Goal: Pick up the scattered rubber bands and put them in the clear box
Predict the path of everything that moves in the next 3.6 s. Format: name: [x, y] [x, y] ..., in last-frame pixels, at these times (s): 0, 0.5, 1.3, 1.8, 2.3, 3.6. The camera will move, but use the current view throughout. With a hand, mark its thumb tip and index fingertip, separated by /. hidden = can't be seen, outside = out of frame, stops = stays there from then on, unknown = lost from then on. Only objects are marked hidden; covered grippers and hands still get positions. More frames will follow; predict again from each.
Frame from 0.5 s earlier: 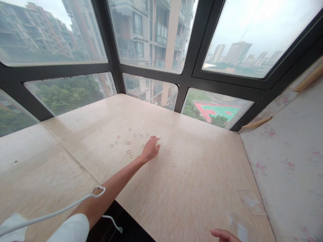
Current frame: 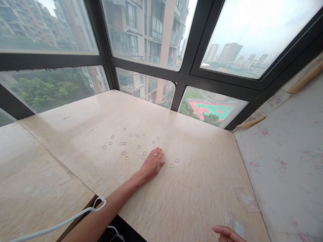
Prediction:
left hand: [164, 161]/[165, 155] [155, 159]/[156, 160] [154, 152]/[156, 151] [153, 152]/[156, 147] [148, 150]/[152, 146] [130, 146]/[133, 143]

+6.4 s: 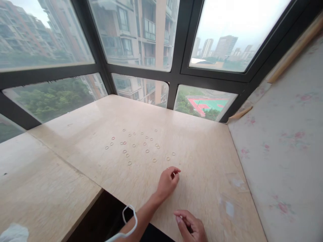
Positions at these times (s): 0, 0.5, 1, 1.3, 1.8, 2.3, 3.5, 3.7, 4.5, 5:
yellow rubber band: [174, 154] [174, 154] [174, 154] [174, 154] [174, 154] [174, 154] [178, 169] [192, 177] [244, 207] hidden
left hand: [177, 175]/[181, 173] [183, 184]/[186, 185] [180, 186]/[184, 186] [180, 186]/[185, 187] [180, 185]/[184, 185] [176, 182]/[180, 182] [176, 184]/[182, 185] [177, 184]/[182, 185] [180, 185]/[183, 186] [171, 176]/[174, 176]
right hand: [178, 216]/[173, 218] [180, 215]/[174, 214] [181, 222]/[175, 219] [181, 222]/[174, 221] [180, 214]/[174, 213] [183, 179]/[181, 175] [182, 170]/[179, 170] [192, 177]/[191, 178] [244, 203]/[241, 202] [221, 220]/[218, 218]

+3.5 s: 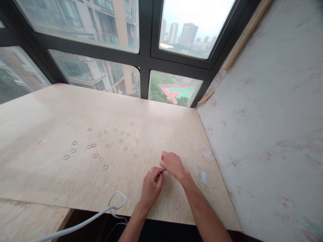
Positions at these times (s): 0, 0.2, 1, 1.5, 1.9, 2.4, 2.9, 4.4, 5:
yellow rubber band: [162, 159] [175, 163] [215, 175] hidden hidden hidden hidden hidden hidden
yellow rubber band: [136, 156] [136, 156] [136, 156] [136, 156] [136, 156] [141, 162] [184, 170] hidden hidden
left hand: [162, 174]/[167, 173] [163, 174]/[167, 173] [166, 174]/[168, 173] [156, 168]/[159, 167] [135, 157]/[135, 155] [139, 162]/[138, 165] [186, 171]/[186, 173] [176, 181]/[176, 183] [173, 190]/[175, 192]
right hand: [165, 159]/[163, 160] [175, 163]/[174, 164] [216, 171]/[213, 171] [202, 192]/[199, 190] [193, 200]/[190, 199] [180, 200]/[177, 201] [177, 198]/[173, 198] [179, 176]/[175, 176] [156, 155]/[154, 155]

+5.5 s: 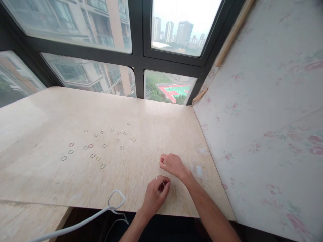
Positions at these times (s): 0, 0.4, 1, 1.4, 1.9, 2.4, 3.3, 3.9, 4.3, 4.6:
yellow rubber band: [161, 162] [191, 167] [207, 169] [208, 171] [208, 170] [205, 168] hidden hidden hidden hidden
yellow rubber band: [132, 138] [132, 138] [132, 138] [132, 138] [132, 138] [132, 138] [133, 141] [157, 155] [205, 166] [206, 165]
left hand: [168, 183]/[170, 186] [170, 182]/[170, 184] [170, 182]/[170, 184] [170, 182]/[170, 184] [169, 182]/[170, 184] [162, 170]/[162, 172] [133, 144]/[134, 146] [156, 156]/[156, 157] [202, 166]/[204, 168] [205, 164]/[208, 168]
right hand: [164, 161]/[163, 163] [189, 166]/[188, 169] [207, 166]/[206, 168] [207, 168]/[207, 171] [208, 167]/[206, 169] [191, 186]/[190, 189] [181, 191]/[180, 194] [184, 190]/[181, 191] [185, 193]/[181, 192] [185, 194]/[180, 192]

